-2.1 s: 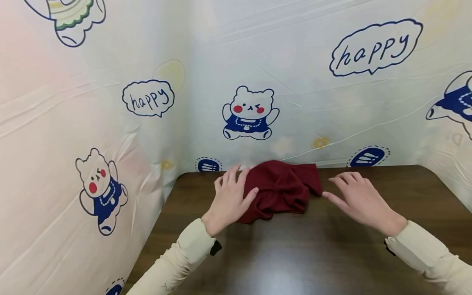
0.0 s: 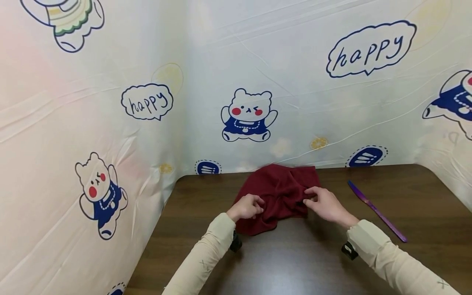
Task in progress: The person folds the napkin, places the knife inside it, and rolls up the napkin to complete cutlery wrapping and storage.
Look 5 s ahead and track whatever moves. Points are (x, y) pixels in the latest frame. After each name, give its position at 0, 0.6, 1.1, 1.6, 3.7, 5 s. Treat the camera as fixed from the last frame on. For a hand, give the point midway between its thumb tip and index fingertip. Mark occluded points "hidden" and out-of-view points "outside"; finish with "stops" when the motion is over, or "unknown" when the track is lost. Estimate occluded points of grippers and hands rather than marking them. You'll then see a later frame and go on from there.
dark red cloth napkin: (277, 197) (279, 199) (286, 205) (297, 193) (304, 222) (304, 227)
left hand: (256, 208) (252, 197) (255, 207) (247, 190) (257, 213) (235, 209)
right hand: (298, 197) (306, 189) (318, 177) (337, 167) (345, 231) (350, 209)

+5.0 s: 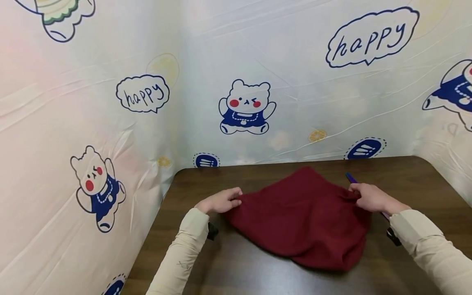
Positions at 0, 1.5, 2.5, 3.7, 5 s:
dark red cloth napkin: (302, 220) (300, 222) (298, 220) (292, 198) (296, 207)
left hand: (233, 202) (214, 195) (215, 181) (204, 165) (210, 165)
right hand: (348, 201) (335, 204) (326, 207) (353, 169) (355, 175)

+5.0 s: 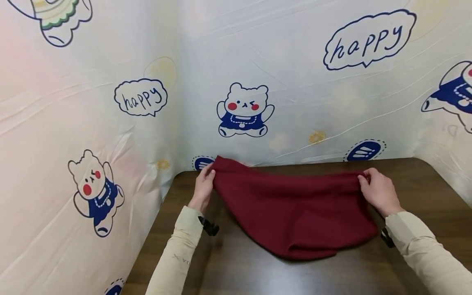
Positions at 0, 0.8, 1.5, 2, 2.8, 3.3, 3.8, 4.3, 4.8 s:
left hand: (208, 167) (212, 206) (212, 206) (205, 189) (209, 204) (207, 206) (217, 204) (226, 207) (229, 204)
right hand: (355, 177) (356, 212) (362, 215) (359, 198) (359, 215) (364, 225) (354, 211) (342, 213) (344, 213)

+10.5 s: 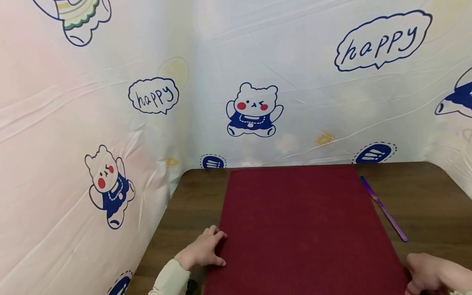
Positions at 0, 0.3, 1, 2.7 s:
left hand: (220, 252) (229, 258) (233, 248) (217, 290)

